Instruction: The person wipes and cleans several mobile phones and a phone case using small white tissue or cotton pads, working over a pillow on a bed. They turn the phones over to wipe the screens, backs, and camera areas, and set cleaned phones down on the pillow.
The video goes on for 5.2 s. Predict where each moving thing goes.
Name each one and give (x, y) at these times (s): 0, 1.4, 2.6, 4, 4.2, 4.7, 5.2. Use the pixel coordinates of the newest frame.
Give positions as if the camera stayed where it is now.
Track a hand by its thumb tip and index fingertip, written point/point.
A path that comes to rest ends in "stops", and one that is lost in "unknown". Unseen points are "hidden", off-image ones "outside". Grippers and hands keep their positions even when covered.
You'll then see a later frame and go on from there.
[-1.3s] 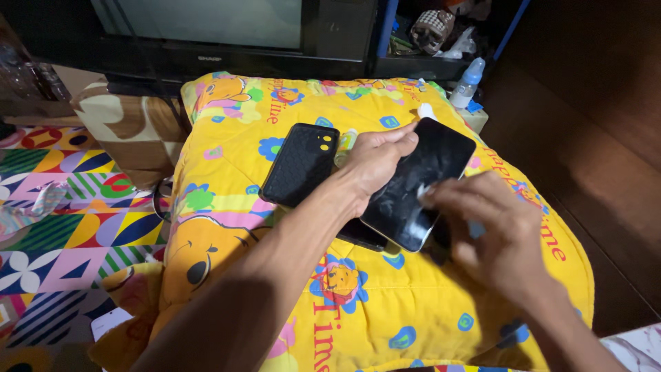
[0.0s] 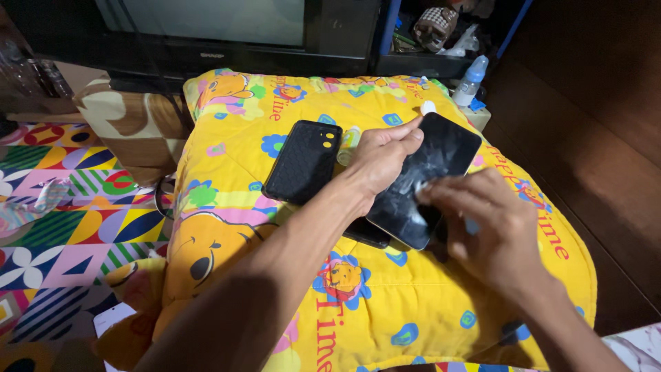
small white cotton wad: (421, 190) (440, 146) (435, 131) (393, 184) (375, 212) (386, 191) (411, 126)
left hand: (422, 133)/(426, 119) (424, 133)/(427, 119) (423, 129)/(426, 117) (394, 91)/(412, 104) (387, 92)/(404, 97) (395, 95)/(422, 118) (397, 104)/(409, 130)
right hand: (453, 214)/(429, 192) (464, 161)/(443, 142) (457, 143)/(438, 132) (414, 196)/(398, 183) (407, 231)/(377, 213) (412, 202)/(394, 191) (429, 133)/(417, 123)

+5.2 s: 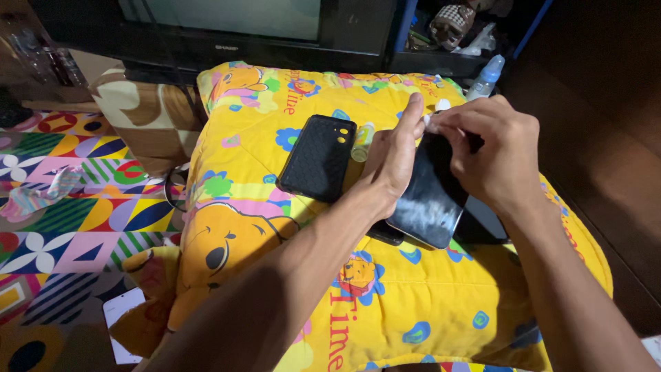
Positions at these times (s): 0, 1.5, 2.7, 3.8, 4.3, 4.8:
blue-backed smartphone: (434, 182) (424, 163) (420, 165) (437, 183) (438, 182) (452, 194)
small white cotton wad: (430, 123) (441, 189) (434, 183) (494, 109) (487, 115) (459, 113)
left hand: (416, 101)/(425, 128) (423, 113)/(423, 122) (436, 121)/(394, 123) (465, 145)/(447, 130) (466, 148)/(441, 119) (483, 173)/(447, 125)
right hand: (447, 131)/(436, 120) (457, 200)/(455, 187) (446, 197)/(449, 186) (502, 126)/(505, 118) (499, 118)/(495, 110) (479, 116)/(475, 107)

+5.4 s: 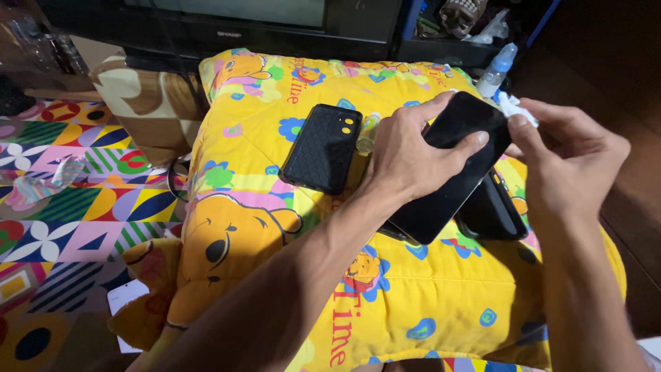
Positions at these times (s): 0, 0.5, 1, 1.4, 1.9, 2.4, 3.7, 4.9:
blue-backed smartphone: (450, 172) (457, 171) (430, 139) (427, 140) (442, 152) (416, 126) (443, 135) (460, 144)
small white cotton wad: (515, 109) (510, 111) (463, 169) (459, 167) (476, 83) (442, 157) (494, 60) (521, 99)
left hand: (484, 141)/(450, 92) (481, 136)/(444, 95) (428, 92)/(398, 88) (444, 95)/(371, 80) (479, 108)/(398, 86) (455, 90)/(363, 75) (488, 117)/(425, 59) (494, 167)/(432, 41)
right hand: (519, 114)/(521, 105) (510, 123)/(515, 111) (463, 179)/(467, 169) (462, 183)/(469, 170) (476, 94)/(482, 85) (448, 174)/(455, 162) (498, 67)/(504, 61) (525, 105)/(531, 92)

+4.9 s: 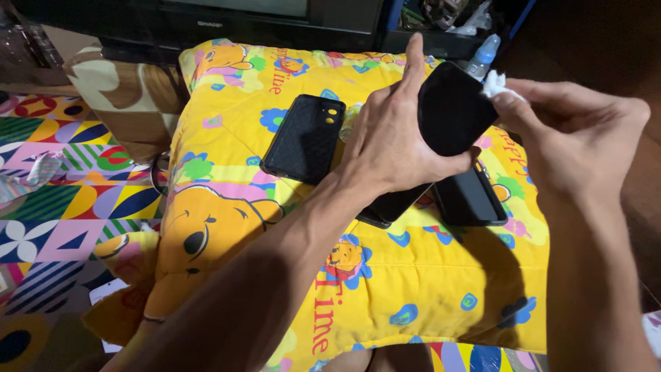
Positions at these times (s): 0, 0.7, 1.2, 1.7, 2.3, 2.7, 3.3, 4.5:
blue-backed smartphone: (439, 132) (444, 134) (439, 133) (422, 132) (393, 131) (391, 132) (398, 144) (413, 143)
small white cotton wad: (497, 86) (469, 60) (497, 89) (479, 101) (419, 156) (394, 149) (412, 101) (433, 96)
left hand: (472, 154)/(411, 28) (476, 162)/(440, 50) (469, 159)/(438, 56) (470, 103)/(431, 96) (380, 64)/(402, 87) (380, 81)/(404, 105) (390, 81)/(419, 97) (367, 57)/(446, 90)
right hand: (501, 91)/(507, 79) (475, 67)/(480, 56) (502, 98)/(508, 89) (477, 115)/(477, 103) (421, 174)/(427, 144) (405, 168)/(404, 151) (419, 115)/(420, 98) (445, 109)/(442, 92)

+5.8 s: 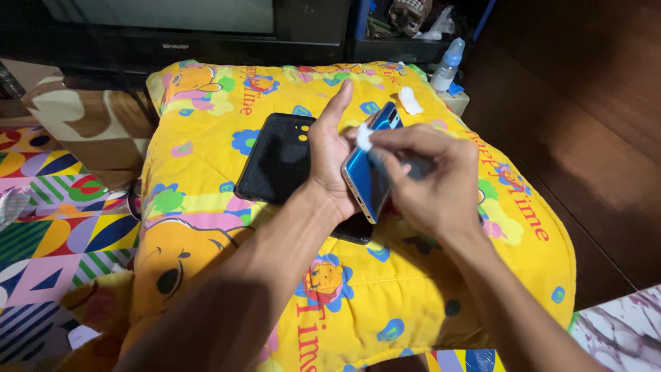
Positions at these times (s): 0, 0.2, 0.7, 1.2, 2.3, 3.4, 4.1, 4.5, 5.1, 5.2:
blue-backed smartphone: (372, 162) (378, 146) (383, 154) (386, 149) (388, 156) (395, 157) (391, 159) (376, 144) (367, 140) (365, 140)
small white cotton wad: (364, 137) (351, 166) (376, 215) (347, 176) (424, 134) (444, 108) (425, 89) (371, 162) (362, 188) (369, 194)
left hand: (342, 80)/(403, 116) (338, 78)/(395, 112) (377, 127)/(395, 96) (376, 129)/(407, 95) (371, 125)/(407, 92) (374, 127)/(418, 93) (374, 130)/(415, 93) (359, 119)/(387, 79) (348, 119)/(363, 89) (349, 116)/(366, 82)
right hand: (381, 156)/(377, 142) (367, 188)/(359, 168) (387, 234)/(387, 219) (369, 201)/(355, 178) (435, 145)/(432, 128) (450, 116)/(452, 108) (434, 101)/(434, 89) (392, 182)/(380, 161) (373, 204)/(356, 192) (394, 217)/(366, 200)

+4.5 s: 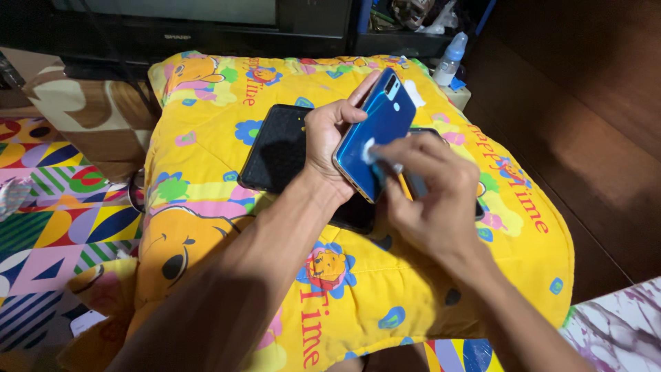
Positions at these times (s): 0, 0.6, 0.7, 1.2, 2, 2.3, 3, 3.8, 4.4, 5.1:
blue-backed smartphone: (375, 135) (366, 131) (364, 131) (370, 134) (387, 144) (389, 145) (385, 142) (388, 151) (383, 146) (376, 146)
small white cotton wad: (370, 152) (360, 178) (368, 184) (351, 165) (418, 156) (442, 118) (371, 175) (419, 80) (362, 128) (392, 100)
left hand: (357, 110)/(386, 70) (347, 110)/(362, 81) (347, 107)/(365, 73) (353, 115)/(365, 87) (362, 114)/(401, 96) (365, 114)/(409, 94) (370, 110)/(404, 83) (391, 110)/(411, 91) (375, 92)/(400, 101) (375, 94)/(399, 98)
right hand: (390, 172)/(379, 151) (371, 194)/(355, 181) (393, 207)/(365, 190) (362, 185)/(351, 170) (435, 176)/(429, 158) (449, 131)/(450, 117) (394, 193)/(379, 177) (423, 91)/(425, 79) (376, 142)/(371, 130) (402, 115)/(400, 101)

